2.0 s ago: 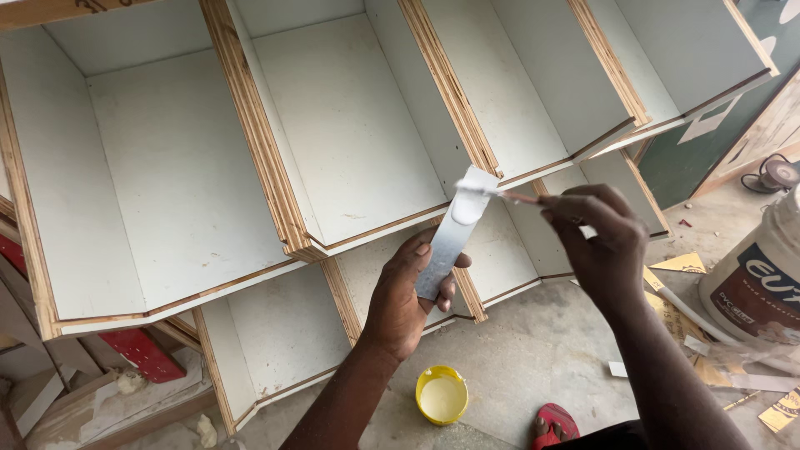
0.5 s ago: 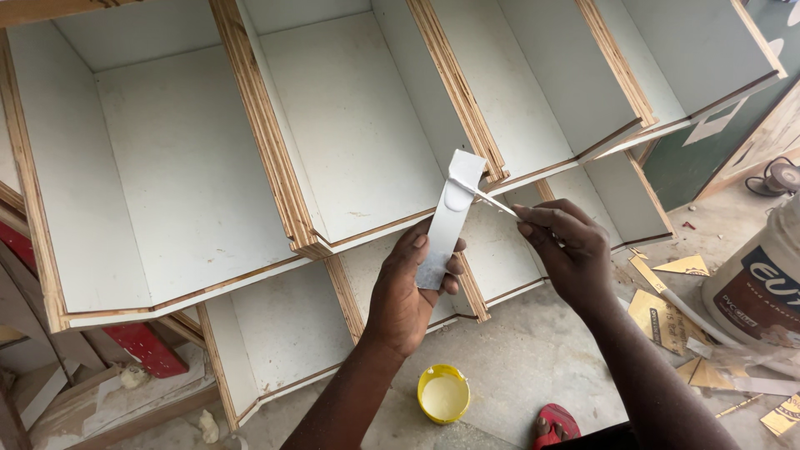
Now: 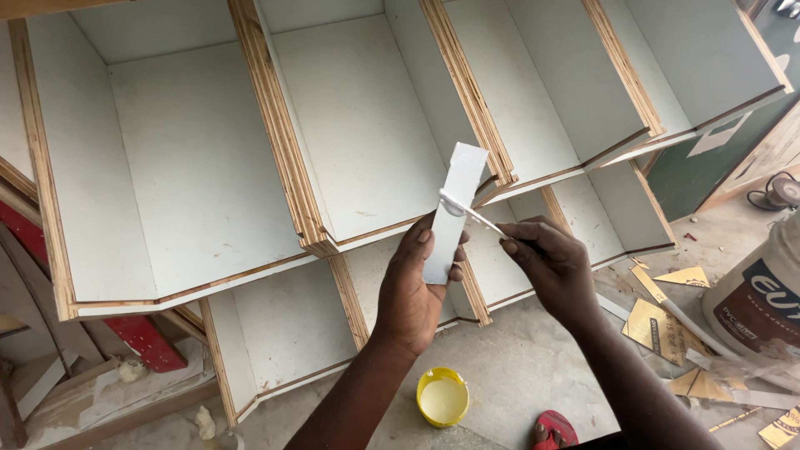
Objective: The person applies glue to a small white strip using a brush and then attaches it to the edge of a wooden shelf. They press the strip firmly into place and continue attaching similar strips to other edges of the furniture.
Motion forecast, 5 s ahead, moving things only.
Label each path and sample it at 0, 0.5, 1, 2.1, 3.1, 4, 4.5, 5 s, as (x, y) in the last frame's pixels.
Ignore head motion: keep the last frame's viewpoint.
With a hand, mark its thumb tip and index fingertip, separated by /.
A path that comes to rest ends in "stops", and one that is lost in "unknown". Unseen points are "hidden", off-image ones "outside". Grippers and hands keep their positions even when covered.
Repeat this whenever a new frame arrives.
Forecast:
white laminate strip with gold printed backing: (454, 214) (444, 212) (448, 206) (442, 227) (445, 217) (429, 214) (421, 211) (419, 210)
thin glue brush stick: (495, 229) (508, 229) (517, 206) (506, 233) (490, 223) (490, 217) (469, 240) (494, 227)
left hand: (424, 234)/(449, 213) (414, 230)/(440, 212) (424, 224)/(439, 208) (407, 199)/(436, 176) (414, 178)/(448, 168) (400, 177)/(425, 166) (391, 177)/(418, 165) (393, 176)/(420, 166)
right hand: (507, 244)/(502, 232) (520, 239)/(520, 232) (504, 248)/(502, 244) (476, 270)/(476, 264) (502, 236)/(494, 214) (503, 226)/(494, 208) (478, 249)/(467, 233) (508, 238)/(499, 224)

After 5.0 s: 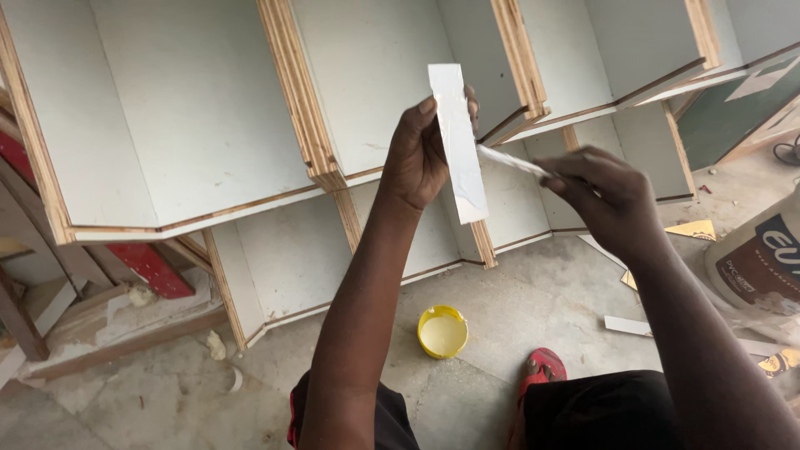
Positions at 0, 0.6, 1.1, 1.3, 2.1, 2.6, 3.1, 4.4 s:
white laminate strip with gold printed backing: (458, 144) (469, 144) (461, 144) (469, 148) (461, 145) (467, 149) (437, 147) (449, 159)
thin glue brush stick: (538, 171) (528, 199) (546, 214) (542, 182) (516, 220) (532, 204) (469, 299) (508, 329)
left hand: (433, 100)/(463, 91) (440, 99)/(468, 91) (431, 101)/(462, 94) (443, 103)/(472, 97) (437, 103)/(457, 96) (443, 104)/(470, 100) (394, 106)/(410, 115) (415, 121)/(435, 123)
right hand: (551, 185)/(544, 168) (537, 210)/(527, 192) (559, 228)/(547, 212) (555, 197)/(543, 178) (533, 237)/(520, 218) (547, 216)/(525, 207) (484, 303)/(476, 297) (501, 328)/(499, 327)

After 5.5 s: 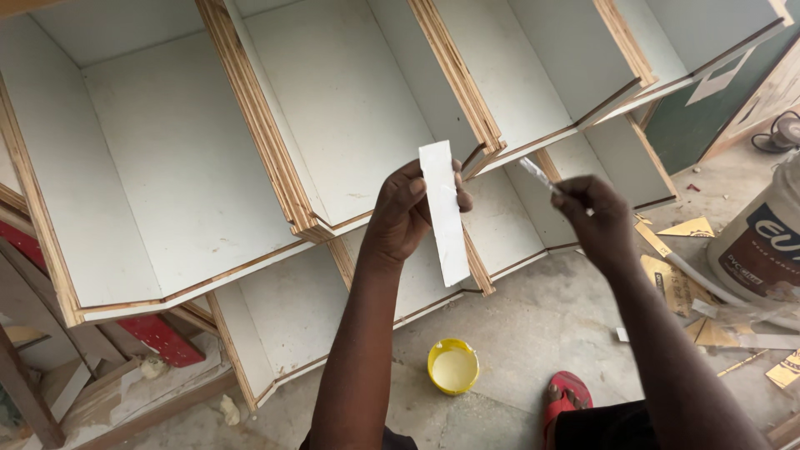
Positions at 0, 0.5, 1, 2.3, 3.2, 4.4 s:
white laminate strip with gold printed backing: (445, 214) (477, 227) (476, 223) (465, 226) (461, 221) (462, 218)
thin glue brush stick: (555, 189) (543, 194) (567, 170) (535, 198) (559, 183) (546, 187)
left hand: (421, 180)/(452, 165) (476, 199)/(482, 181) (474, 199)/(480, 175) (446, 190)/(470, 180) (440, 185)/(466, 175) (449, 181)/(470, 173)
right hand: (558, 200)/(560, 194) (554, 199)/(563, 194) (584, 184)/(594, 178) (547, 210)/(551, 193) (567, 193)/(574, 178) (561, 192)/(565, 182)

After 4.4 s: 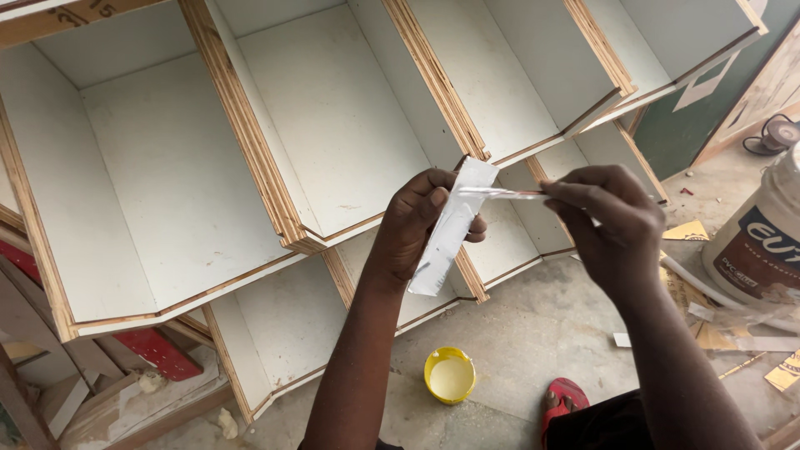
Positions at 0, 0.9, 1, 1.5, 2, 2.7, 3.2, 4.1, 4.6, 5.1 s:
white laminate strip with gold printed backing: (451, 226) (452, 225) (456, 225) (452, 220) (402, 218) (415, 212) (410, 217) (419, 182) (422, 174) (418, 162)
thin glue brush stick: (532, 195) (538, 188) (528, 203) (556, 174) (447, 338) (430, 366) (430, 386) (443, 376) stops
left hand: (437, 191)/(459, 183) (437, 191)/(458, 184) (441, 191)/(462, 185) (435, 182)/(457, 171) (376, 184)/(385, 188) (395, 182)/(397, 206) (393, 189)/(401, 200) (393, 159)/(397, 135) (380, 152)/(397, 141) (370, 155)/(383, 152)
right hand: (547, 199)/(550, 189) (559, 188)/(561, 176) (546, 198)/(548, 194) (568, 180)/(576, 163) (472, 340)/(476, 342) (446, 388)/(455, 388) (436, 393)/(442, 395) (483, 331)/(484, 339) (524, 236)/(522, 235) (514, 236)/(513, 235)

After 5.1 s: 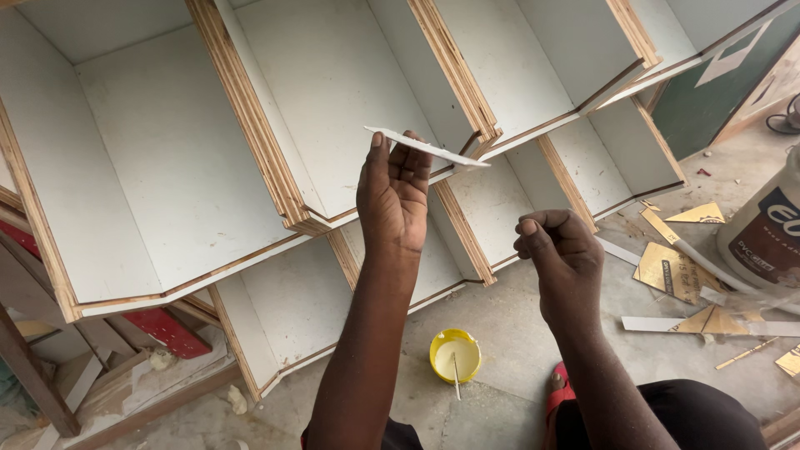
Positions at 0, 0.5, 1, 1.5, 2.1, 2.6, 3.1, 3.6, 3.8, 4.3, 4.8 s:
white laminate strip with gold printed backing: (428, 148) (424, 141) (441, 164) (447, 149) (478, 109) (477, 116) hidden hidden hidden hidden hidden
left hand: (377, 140)/(391, 137) (442, 143)/(376, 112) (471, 168)/(465, 124) (486, 159)/(528, 127) (429, 120)/(440, 33) (446, 65)/(447, 68) (463, 122)/(456, 124) (458, 129)/(461, 124) stops
right hand: (527, 226)/(527, 225) (539, 237)/(537, 238) (526, 211)/(544, 189) (489, 171)/(504, 137) (502, 162)/(530, 142) (481, 171)/(509, 142) (472, 169)/(477, 166) (457, 151)/(460, 152) stops

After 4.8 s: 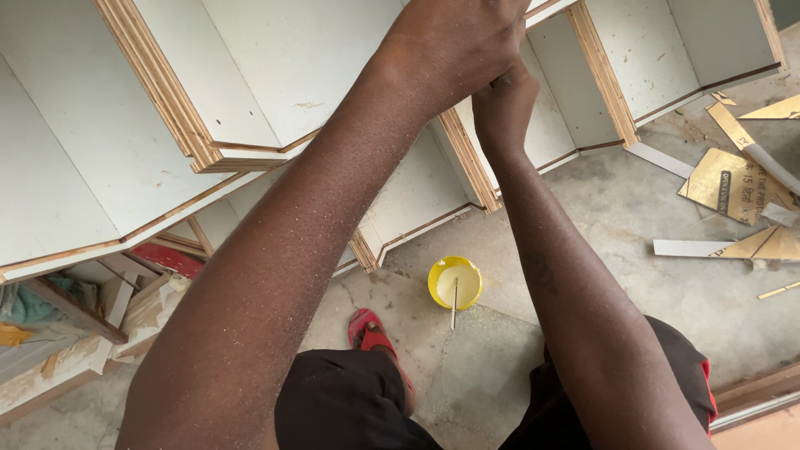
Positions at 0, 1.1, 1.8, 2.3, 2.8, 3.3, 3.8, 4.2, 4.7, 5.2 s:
left hand: (477, 29)/(482, 19) (474, 35)/(479, 23) (478, 45)/(484, 26) (481, 44)/(487, 27) (480, 44)/(484, 32) (469, 53)/(480, 31) (477, 41)/(488, 29) (475, 43)/(483, 30) (478, 66)/outside (479, 45)/outside
right hand: (477, 62)/(482, 68) (474, 70)/(484, 61) (471, 71)/(485, 59) (477, 70)/(487, 57) (477, 69)/(488, 55) (472, 75)/(479, 66) (473, 80)/(478, 67) (473, 74)/(477, 68) (471, 77)/(473, 81) (467, 79)/(472, 85)

